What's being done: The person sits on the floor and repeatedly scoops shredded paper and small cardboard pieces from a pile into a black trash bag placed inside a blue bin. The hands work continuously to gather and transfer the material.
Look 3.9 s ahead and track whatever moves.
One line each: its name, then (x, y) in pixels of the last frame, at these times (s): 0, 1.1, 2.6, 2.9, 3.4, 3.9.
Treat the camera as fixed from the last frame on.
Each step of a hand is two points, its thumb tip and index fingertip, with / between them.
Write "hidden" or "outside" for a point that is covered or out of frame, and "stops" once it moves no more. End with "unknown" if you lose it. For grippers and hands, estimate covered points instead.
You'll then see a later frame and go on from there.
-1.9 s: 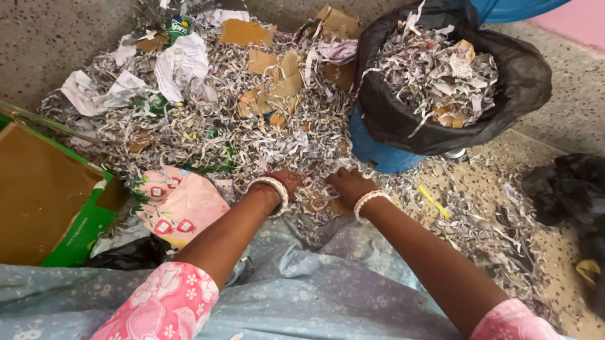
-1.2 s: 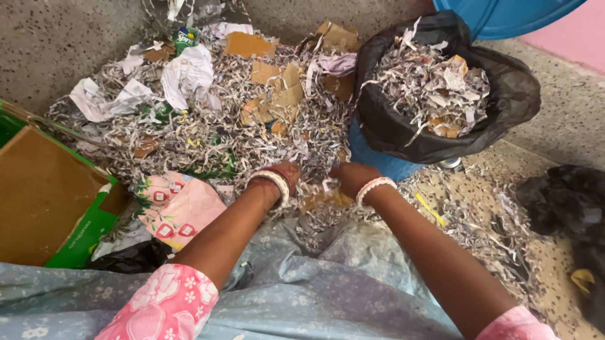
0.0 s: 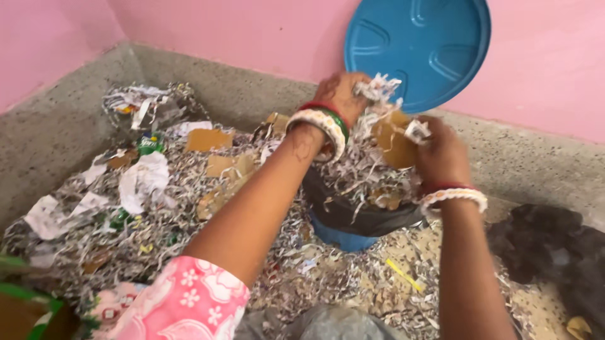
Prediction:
pink floral paper: (115, 304) (115, 304) (175, 287) (248, 216) (398, 130) (367, 137)
crumpled newspaper piece: hidden hidden (226, 209) (279, 135) (437, 32) (374, 171)
bunch of shredded paper and cardboard: (386, 127) (355, 157) hidden hidden hidden hidden
left hand: (365, 101)/(365, 79) (246, 209)/(238, 187) (165, 248)/(164, 227) (216, 178)/(211, 156) (353, 104)/(337, 102) (356, 156)/(360, 135)
right hand: (422, 141)/(420, 120) (267, 202)/(255, 184) (236, 229)/(229, 220) (300, 153)/(294, 138) (473, 44)/(469, 30) (387, 193)/(377, 165)

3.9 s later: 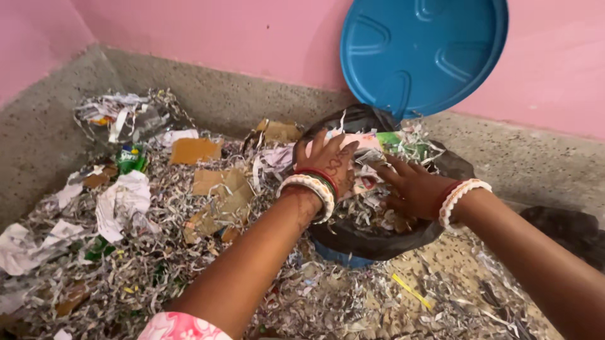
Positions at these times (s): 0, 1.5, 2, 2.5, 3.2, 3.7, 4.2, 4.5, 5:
pink floral paper: (361, 147) (321, 170) stops
crumpled newspaper piece: (371, 179) hidden (395, 205) (395, 205) (395, 205) (395, 205) (395, 205) (395, 205) hidden
bunch of shredded paper and cardboard: hidden hidden (236, 251) (229, 257) (230, 259) (227, 248) (251, 200) (320, 142) (387, 178)
left hand: (350, 170)/(352, 146) (258, 239)/(255, 201) (215, 294)/(214, 262) (224, 314)/(218, 273) (202, 288)/(209, 289) (178, 281)/(183, 284) (172, 207)/(184, 211) (246, 129)/(255, 122) (361, 183)/(362, 140)
right hand: (386, 208)/(373, 177) (290, 218)/(282, 209) (267, 257)/(253, 242) (251, 271)/(229, 247) (253, 262)/(240, 248) (251, 239)/(241, 226) (283, 207)/(255, 192) (357, 153)/(331, 120) (400, 184)/(383, 142)

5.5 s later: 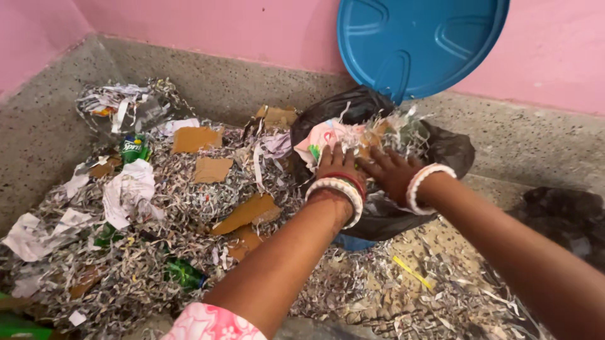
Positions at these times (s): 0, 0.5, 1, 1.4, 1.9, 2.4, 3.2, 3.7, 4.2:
bunch of shredded paper and cardboard: (380, 146) (384, 164) (397, 157) (397, 157) (397, 157) (397, 157) hidden hidden hidden
bunch of shredded paper and cardboard: hidden hidden hidden (243, 282) (229, 291) (224, 265) (293, 150) (382, 159) (377, 168)
rounded brown cardboard piece: (246, 214) (246, 214) (246, 214) (246, 214) (246, 214) (240, 227) (238, 232) stops
left hand: (361, 176)/(354, 158) (351, 194)/(358, 167) (260, 238)/(261, 212) (228, 309)/(225, 291) outside/(229, 305) (205, 287)/(208, 285) (234, 170)/(242, 144) (360, 162)/(351, 121) (354, 174)/(356, 161)
right hand: (384, 192)/(358, 158) (376, 169)/(363, 149) (272, 218)/(271, 211) (268, 268)/(256, 258) (244, 287)/(229, 265) (240, 257)/(220, 252) (326, 133)/(293, 112) (391, 153)/(368, 121) (385, 176)/(372, 156)

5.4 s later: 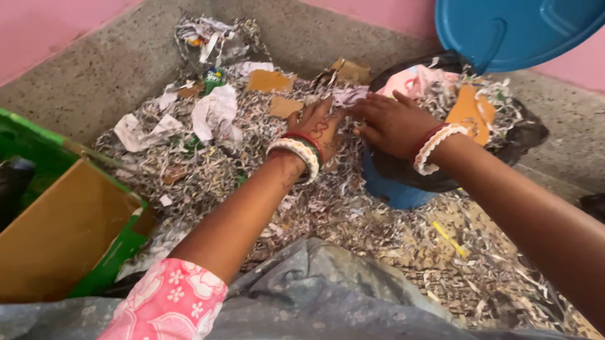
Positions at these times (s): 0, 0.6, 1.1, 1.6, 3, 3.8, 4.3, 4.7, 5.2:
bunch of shredded paper: hidden (306, 212) (301, 216) (294, 204) (348, 89) (505, 87) (435, 102) (433, 116) (433, 116)
left hand: (343, 139)/(345, 111) (291, 217)/(295, 192) (289, 216)/(296, 204) (276, 204)/(279, 206) (320, 64)/(309, 76) (434, 91)/(460, 78) (399, 131)/(408, 113) (382, 125)/(394, 92) (299, 150)/(301, 118)
right hand: (357, 132)/(350, 110) (319, 208)/(308, 188) (317, 224)/(299, 205) (316, 213)/(303, 202) (391, 89)/(374, 72) (506, 75)/(492, 54) (401, 124)/(417, 98) (415, 94)/(427, 64) (329, 132)/(326, 118)

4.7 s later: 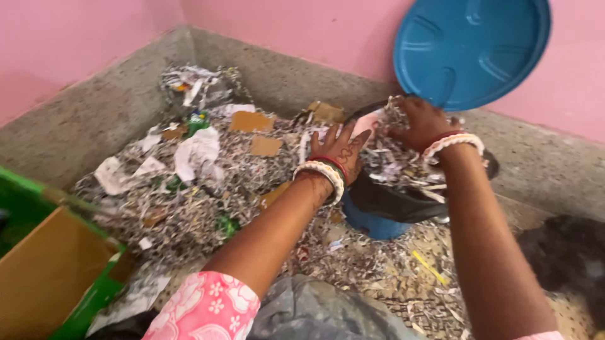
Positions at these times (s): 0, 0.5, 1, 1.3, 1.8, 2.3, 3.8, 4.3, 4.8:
crushed green Sprite bottle: (228, 226) (228, 226) (228, 226) (229, 235) (231, 230) (217, 237) (248, 259) (259, 246) (284, 209)
left hand: (358, 162)/(367, 132) (281, 187)/(283, 157) (214, 228)/(214, 202) (214, 243)/(213, 222) (208, 237)/(202, 218) (189, 228)/(188, 222) (215, 247)/(220, 227) (206, 247)/(203, 232) (201, 196)/(208, 187)
right hand: (385, 133)/(394, 106) (309, 171)/(306, 157) (256, 216)/(248, 202) (238, 251)/(226, 215) (242, 254)/(230, 212) (252, 219)/(249, 207) (256, 259)/(249, 229) (271, 237)/(253, 222) (288, 203)/(284, 179)

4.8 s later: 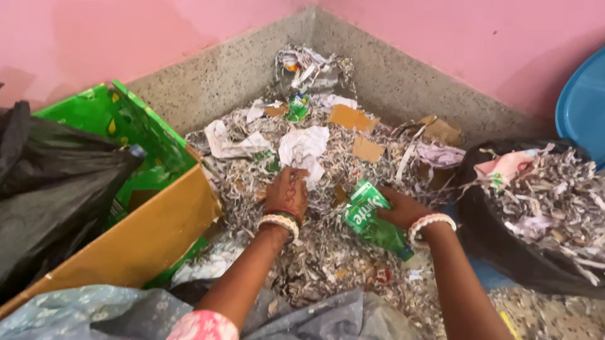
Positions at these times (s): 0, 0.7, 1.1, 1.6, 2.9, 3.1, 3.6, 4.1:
crushed green Sprite bottle: (375, 219) (409, 166) (486, 137) outside (549, 216) (564, 219) outside (590, 226)
crumpled white paper sheet: (303, 150) (321, 143) (384, 81) outside (535, 166) (545, 161) (543, 182) (548, 168)
left hand: (303, 184)/(308, 176) (290, 149)/(288, 145) (326, 83)/(328, 73) (540, 77)/(530, 59) (516, 221)/(531, 187) (521, 216)/(540, 186) (508, 204)/(527, 167) (510, 252)/(536, 215)
right hand: (378, 214)/(377, 189) (417, 171)/(417, 128) (498, 138)/(506, 80) outside (555, 212)/(542, 182) (574, 219)/(556, 181) (585, 204)/(548, 159) (583, 230)/(577, 186)

